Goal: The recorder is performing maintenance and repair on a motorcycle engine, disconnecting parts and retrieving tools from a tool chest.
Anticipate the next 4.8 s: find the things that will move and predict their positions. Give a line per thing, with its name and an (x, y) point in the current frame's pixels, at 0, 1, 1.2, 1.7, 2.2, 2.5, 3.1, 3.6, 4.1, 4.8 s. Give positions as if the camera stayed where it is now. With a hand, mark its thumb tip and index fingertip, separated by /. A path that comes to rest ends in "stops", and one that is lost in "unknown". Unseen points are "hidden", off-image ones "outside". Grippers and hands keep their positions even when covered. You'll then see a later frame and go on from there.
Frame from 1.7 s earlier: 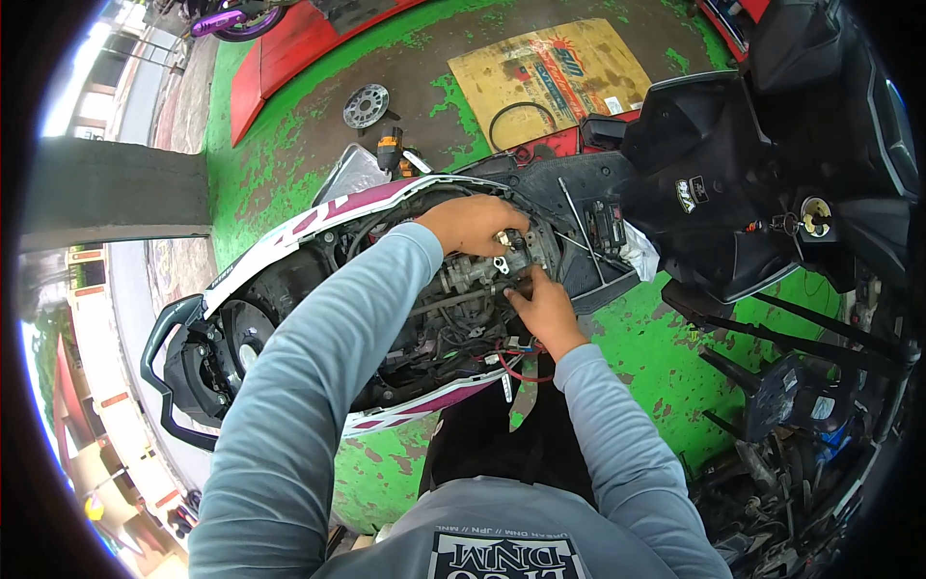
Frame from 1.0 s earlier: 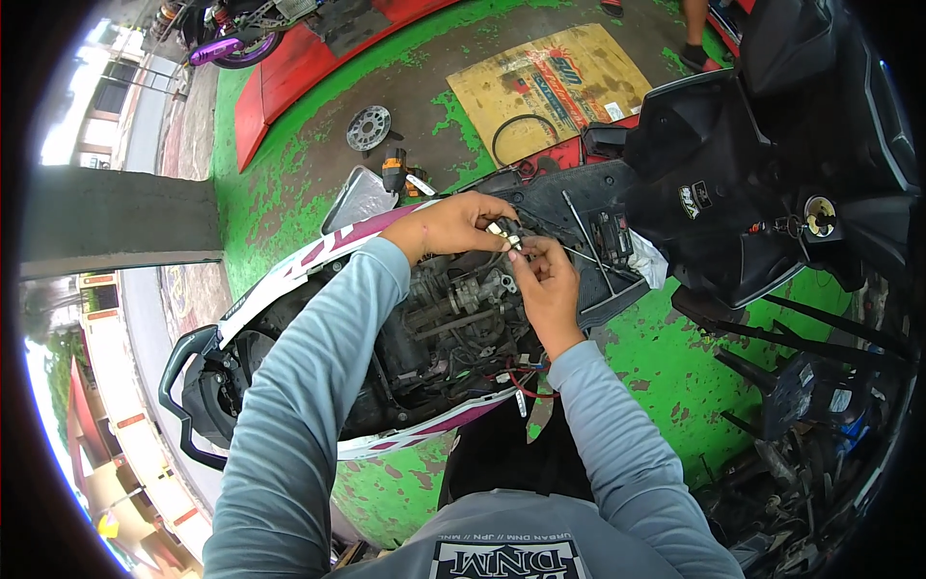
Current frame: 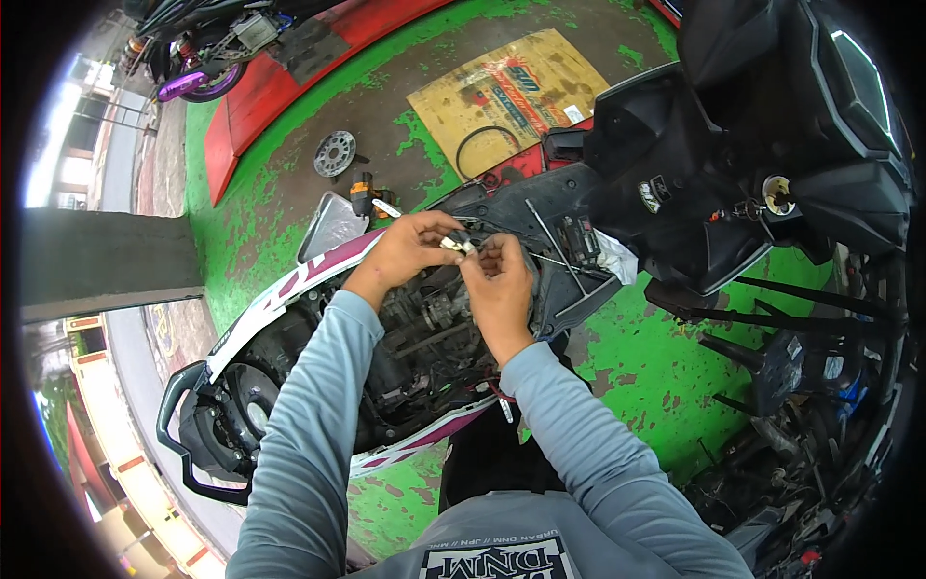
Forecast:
fuel injector with hose and white connector: (459, 243) (506, 231) (504, 235) (482, 230) hidden hidden hidden hidden hidden hidden
left hand: (457, 257)/(463, 230) (510, 246)/(498, 219) (507, 247)/(489, 222) (447, 245)/(438, 233) (424, 422)/(420, 407) (423, 460)/(417, 448) (436, 509)/(433, 501) (422, 467)/(422, 460) (490, 438)/(483, 426) (614, 396)/(598, 383)
right hand: (468, 255)/(483, 247) (573, 217)/(581, 209) (568, 205)/(571, 195) (564, 204)/(565, 196) (500, 216)/(498, 211) (537, 206)/(533, 210) (620, 328)/(619, 330) (650, 410)/(656, 400) (695, 442)/(697, 435) (794, 385)/(789, 376)

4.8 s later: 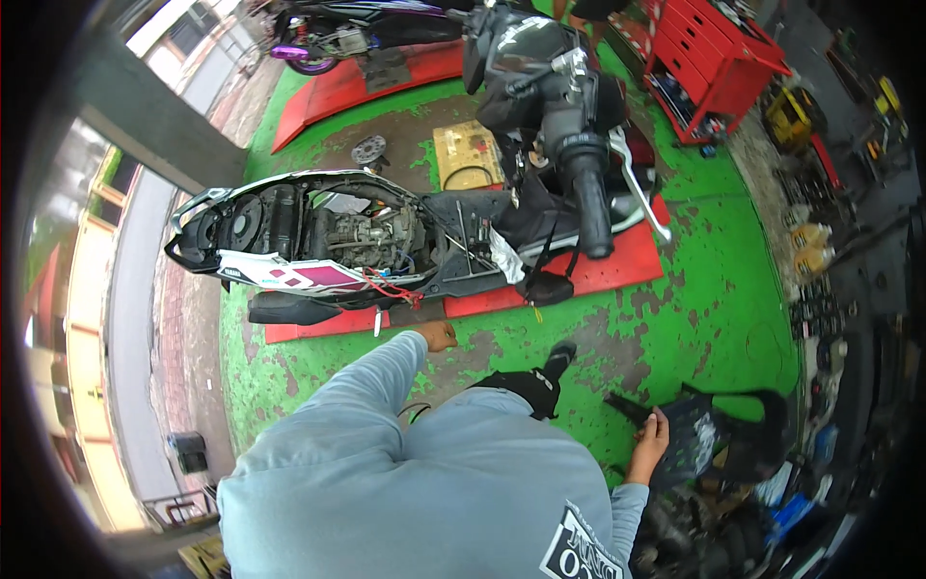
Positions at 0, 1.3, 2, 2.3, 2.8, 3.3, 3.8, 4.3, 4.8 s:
white rag: hidden hidden (735, 20) (735, 20) (735, 20) (733, 6) (677, 40) (695, 75) (691, 66)
left hand: (458, 346)/(454, 337) (648, 326)/(634, 333) (695, 169)/(685, 167) (700, 123)/(692, 123) (686, 65)/(683, 65) (681, 26)/(681, 29) (675, 38)/(680, 44) (693, 69)/(689, 74) (691, 57)/(693, 67)
right hand: (654, 419)/(653, 412) (793, 253)/(787, 252) (790, 197)/(785, 197) (792, 140)/(789, 141) (759, 32)/(758, 34) (738, 12)/(740, 14) (702, 23)/(697, 20) (719, 27)/(722, 17) (717, 25)/(721, 16)

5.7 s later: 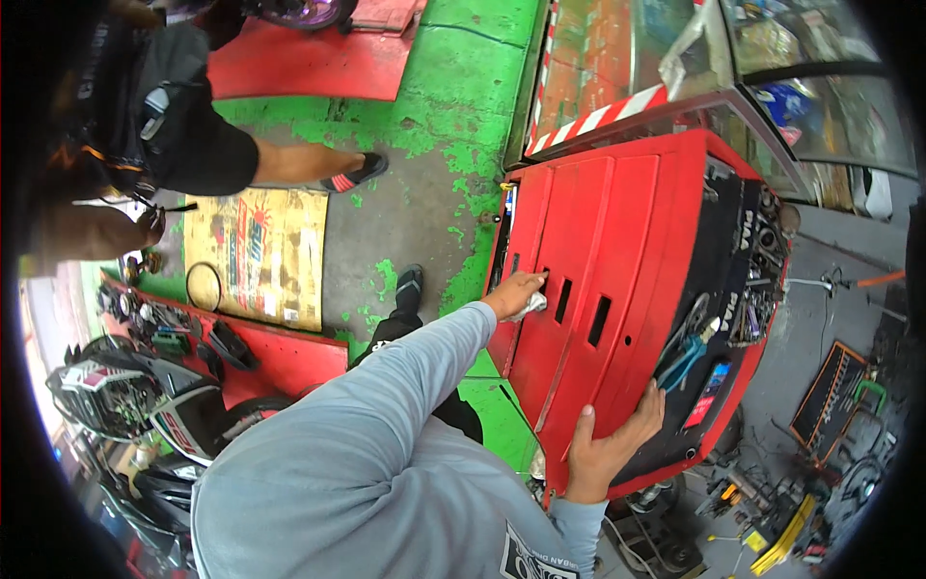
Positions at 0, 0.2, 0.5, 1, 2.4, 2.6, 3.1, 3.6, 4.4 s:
white rag: (531, 304) (517, 293) (514, 288) (457, 282) (436, 313) (431, 322) (425, 324) (415, 337) (418, 342)
red tool chest drawer: (517, 266) (517, 264) (516, 265) (498, 268) (485, 260) stops
left hand: (539, 276)/(537, 268) (519, 262)/(517, 269) (516, 257)/(524, 277) (462, 248)/(472, 270) (443, 326)/(427, 284) (446, 333)/(428, 289) (439, 336)/(429, 298) (435, 351)/(427, 312) (435, 358)/(426, 314)
right hand: (588, 410)/(651, 385) (590, 411)/(656, 389) (591, 414)/(657, 393) (593, 416)/(654, 391) (487, 283)/(502, 275) (512, 273)/(529, 264) (511, 274)/(522, 264) (516, 274)/(525, 274) (471, 320)/(480, 313)

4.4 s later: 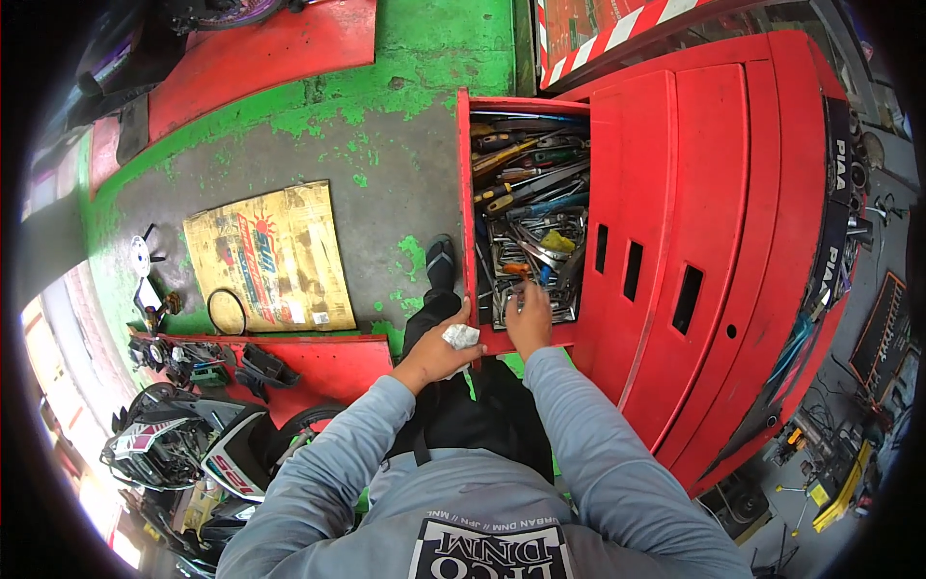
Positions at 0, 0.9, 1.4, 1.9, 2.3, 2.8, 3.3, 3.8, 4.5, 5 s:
white rag: (460, 337) (473, 333) (488, 338) (489, 339) (489, 340) (502, 334) (503, 313) (365, 311) hidden hidden
left hand: (483, 353)/(464, 301) (491, 354)/(464, 295) (497, 357)/(466, 298) (494, 360)/(469, 301) (493, 360)/(468, 301) (500, 356)/(475, 295) (502, 339)/(489, 289) (376, 323)/(358, 307) (369, 341)/(372, 341) (381, 344)/(382, 338)
right hand: (518, 296)/(527, 285) (516, 292)/(529, 270) (520, 249)/(535, 229) (465, 257)/(487, 248) (472, 261)/(494, 266) (519, 305)/(523, 308) (511, 252)/(515, 261) (493, 258)/(510, 260) (488, 258)/(508, 254) (486, 262)/(504, 259)

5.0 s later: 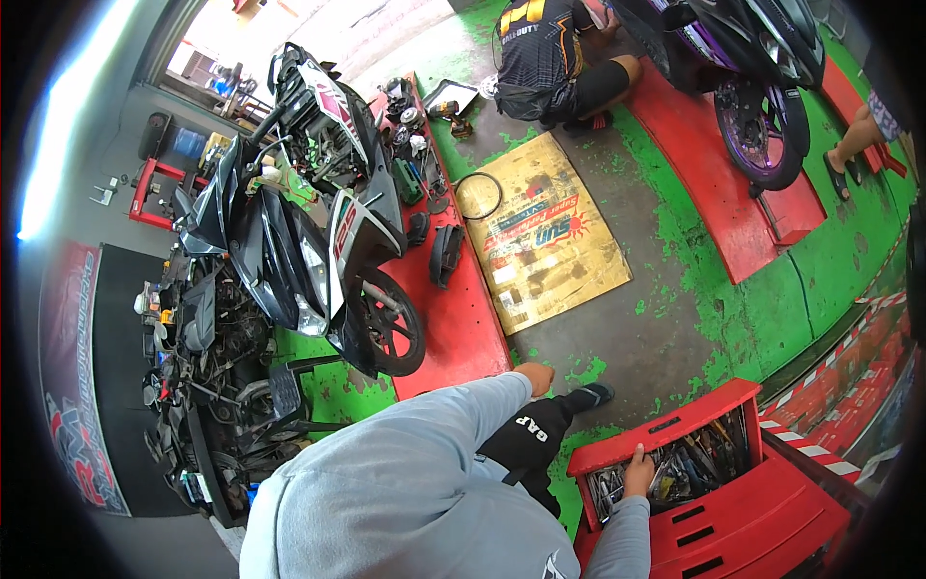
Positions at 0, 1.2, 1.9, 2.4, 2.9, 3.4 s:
white rag: hidden hidden hidden (499, 381) (565, 458) hidden
left hand: (545, 384)/(545, 380) (536, 388)/(539, 383) (501, 373)/(508, 367) (519, 382)/(526, 375) (587, 459)/(604, 444) (592, 478)/(605, 467)
right hand: (642, 445)/(639, 454) (642, 440)/(639, 457) (622, 432)/(615, 444) (613, 477)/(610, 484) (667, 479)/(676, 477) (699, 493)/(708, 491)

